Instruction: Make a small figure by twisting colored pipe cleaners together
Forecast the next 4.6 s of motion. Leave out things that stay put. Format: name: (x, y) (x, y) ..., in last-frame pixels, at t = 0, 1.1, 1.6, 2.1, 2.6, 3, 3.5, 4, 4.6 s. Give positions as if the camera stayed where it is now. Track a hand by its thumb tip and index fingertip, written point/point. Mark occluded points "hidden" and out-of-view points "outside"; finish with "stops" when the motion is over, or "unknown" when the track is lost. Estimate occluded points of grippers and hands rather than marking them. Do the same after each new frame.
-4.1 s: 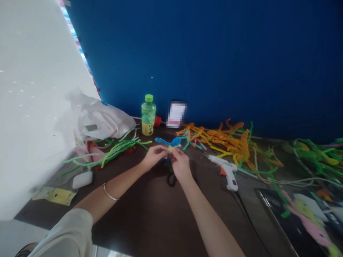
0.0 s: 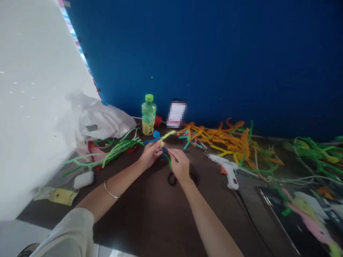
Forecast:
right hand: (171, 153)/(166, 150) (166, 153)/(165, 153) (173, 152)/(171, 150) (164, 153)/(165, 151) (175, 148)/(174, 147) (177, 147)/(178, 145) (174, 150)/(175, 147) (175, 152)/(174, 149) (175, 150)/(175, 154)

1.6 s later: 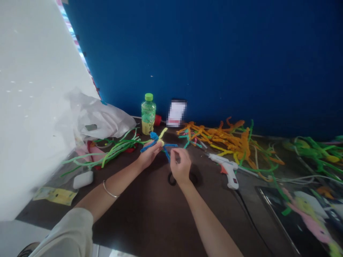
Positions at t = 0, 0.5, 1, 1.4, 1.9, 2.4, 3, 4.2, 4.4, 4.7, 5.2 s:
blue and yellow pipe cleaner figure: (160, 142) (161, 143) (161, 142) (162, 143) (158, 141) (159, 141) (159, 141) (165, 144) (165, 143) (165, 147) (168, 147)
right hand: (173, 151)/(171, 150) (164, 153)/(165, 150) (175, 147)/(174, 146) (177, 147)/(177, 145) (173, 149)/(175, 146) (175, 152)/(173, 149) (175, 149)/(174, 153) (178, 147)/(174, 146) (175, 148)/(174, 147) (177, 147)/(176, 147) (182, 146)/(180, 145)

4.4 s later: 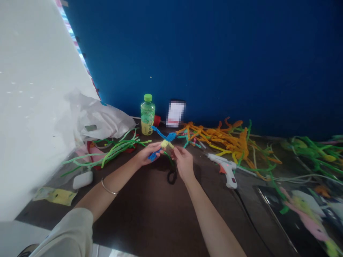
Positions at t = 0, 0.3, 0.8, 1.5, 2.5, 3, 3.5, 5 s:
blue and yellow pipe cleaner figure: (165, 143) (164, 147) (167, 147) (169, 148) (166, 149) (167, 151) (168, 150) (157, 140)
left hand: (161, 147)/(165, 144) (161, 145)/(164, 144) (159, 141)/(165, 139) (167, 152)/(170, 148) (165, 146)/(167, 150) (166, 148)/(169, 153) (169, 153)/(171, 156) (160, 142)/(163, 138)
right hand: (174, 148)/(173, 147) (176, 147)/(175, 147) (181, 146)/(179, 145) (168, 150)/(167, 149) (166, 150)/(164, 150) (166, 150)/(164, 155) (167, 151)/(163, 152) (167, 150)/(166, 148)

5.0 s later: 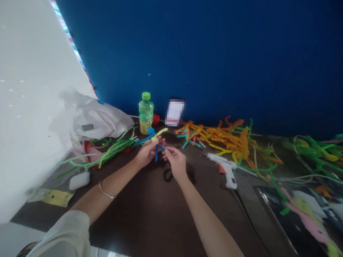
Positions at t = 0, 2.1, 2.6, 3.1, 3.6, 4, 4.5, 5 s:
blue and yellow pipe cleaner figure: (155, 140) hidden (160, 145) (159, 144) (159, 146) (159, 145) (156, 141) (161, 143)
light green pipe cleaner: hidden (102, 154) (102, 154) (107, 120) (124, 99) (89, 99) (173, 164) (189, 167)
right hand: (165, 150)/(165, 148) (116, 150)/(107, 148) (118, 154)/(107, 143) (119, 134)/(116, 132) (127, 108)/(125, 105) (98, 101)/(100, 109) (175, 161)/(173, 156) (167, 153)/(163, 151)

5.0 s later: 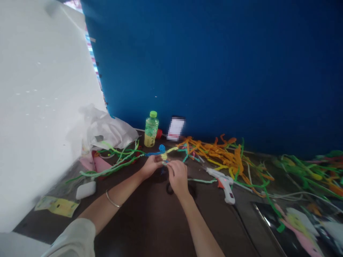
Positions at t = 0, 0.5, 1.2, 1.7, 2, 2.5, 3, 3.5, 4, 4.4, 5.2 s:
blue and yellow pipe cleaner figure: (164, 156) (167, 159) (167, 161) (168, 162) (169, 161) (170, 161) (171, 161) (172, 163) (173, 164) stops
light green pipe cleaner: (191, 179) (204, 186) (207, 187) (200, 188) (199, 196) (201, 194) (201, 197) (202, 200) (202, 197) (201, 195) (190, 204)
left hand: (167, 164)/(168, 157) (168, 165)/(170, 163) (169, 166)/(168, 161) (170, 169)/(171, 163) (169, 169)/(171, 166) (171, 171)/(174, 164) (169, 167)/(169, 164) (169, 166)/(170, 167) (170, 168)/(169, 167) (170, 166)/(168, 166) (171, 168)/(172, 166)
right hand: (170, 165)/(167, 164) (174, 167)/(172, 167) (173, 170)/(170, 168) (175, 169)/(172, 166) (175, 167)/(174, 167) (174, 169)/(172, 168) (175, 168)/(173, 168) (174, 167)/(173, 166) (172, 168)/(171, 166) (172, 168)/(169, 165) (172, 171)/(172, 173)

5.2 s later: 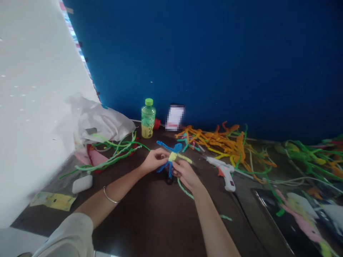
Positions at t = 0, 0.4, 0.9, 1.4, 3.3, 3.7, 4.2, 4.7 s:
blue and yellow pipe cleaner figure: (173, 156) (173, 157) (173, 156) (171, 156) (164, 147) (168, 151) (168, 151) (165, 148)
light green pipe cleaner: (190, 196) (190, 196) (190, 198) (189, 193) (188, 192) (197, 178) (201, 181) (195, 184)
left hand: (170, 159)/(171, 156) (169, 158)/(172, 156) (171, 160)/(172, 157) (171, 162)/(171, 159) (165, 151)/(163, 148) (168, 158)/(166, 154) (169, 157)/(167, 154) (167, 154)/(165, 152)
right hand: (171, 161)/(170, 164) (171, 162)/(170, 161) (171, 161)/(168, 159) (172, 161)/(172, 161) (167, 161)/(164, 157) (171, 161)/(167, 158) (173, 157)/(174, 157) (169, 159)/(169, 157)

